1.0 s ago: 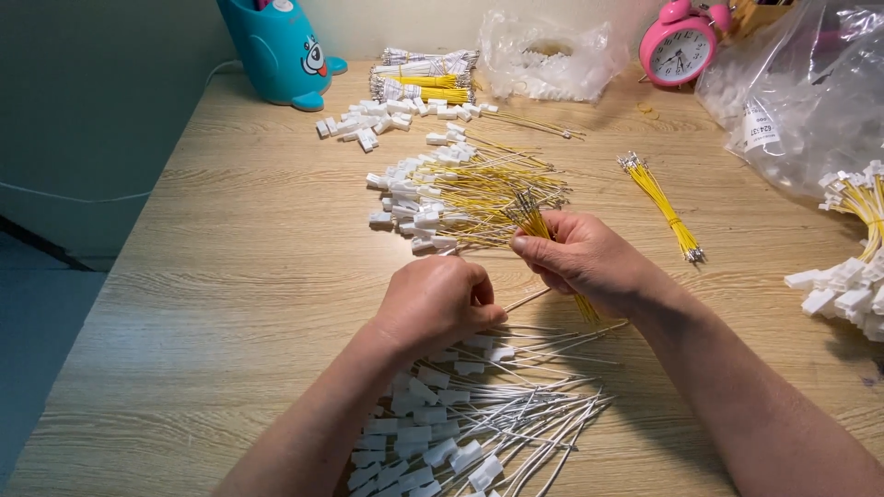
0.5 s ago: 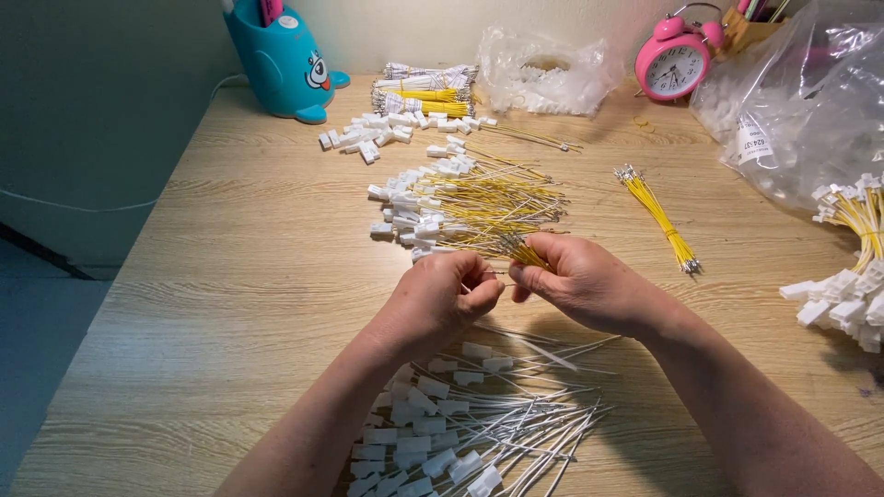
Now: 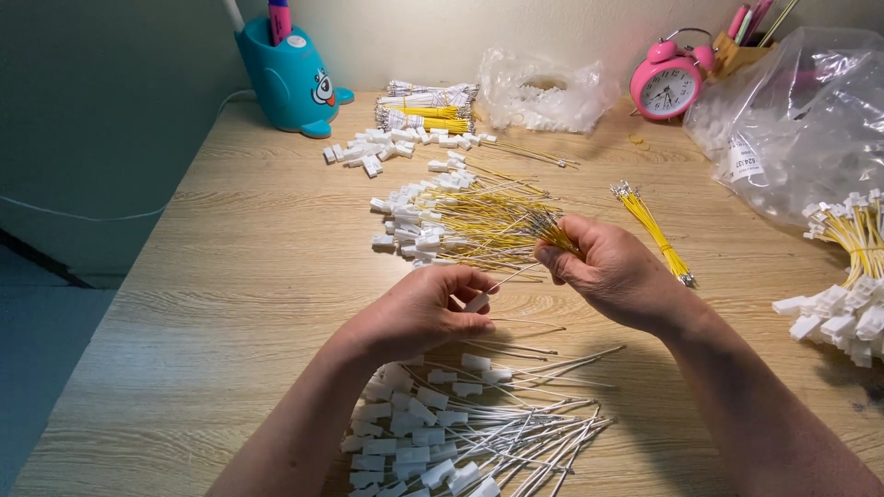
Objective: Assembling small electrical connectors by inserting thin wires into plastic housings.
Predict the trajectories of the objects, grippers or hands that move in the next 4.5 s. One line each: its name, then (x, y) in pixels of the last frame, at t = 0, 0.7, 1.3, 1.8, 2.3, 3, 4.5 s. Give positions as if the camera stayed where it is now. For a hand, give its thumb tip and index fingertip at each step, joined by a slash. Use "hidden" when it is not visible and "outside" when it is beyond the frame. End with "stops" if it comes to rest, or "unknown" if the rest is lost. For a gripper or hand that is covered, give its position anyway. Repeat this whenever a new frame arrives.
bundle of yellow wires: (558, 237) (568, 229) (553, 239) (546, 250) (543, 252) stops
white connector housing with white wire: (478, 301) (475, 269) (478, 260) (486, 265) (486, 270) (492, 274) (442, 279)
left hand: (495, 327)/(497, 298) (475, 272)/(478, 266) (476, 260)/(480, 243) (476, 264)/(484, 251) (478, 271)/(487, 259) (482, 275)/(490, 261) (413, 226)/(418, 214)
right hand: (543, 251)/(542, 260) (545, 239)/(552, 255) (530, 252)/(534, 264) (526, 267)/(540, 281) (526, 273)/(540, 286) (517, 274)/(535, 285) (519, 278)/(527, 250)

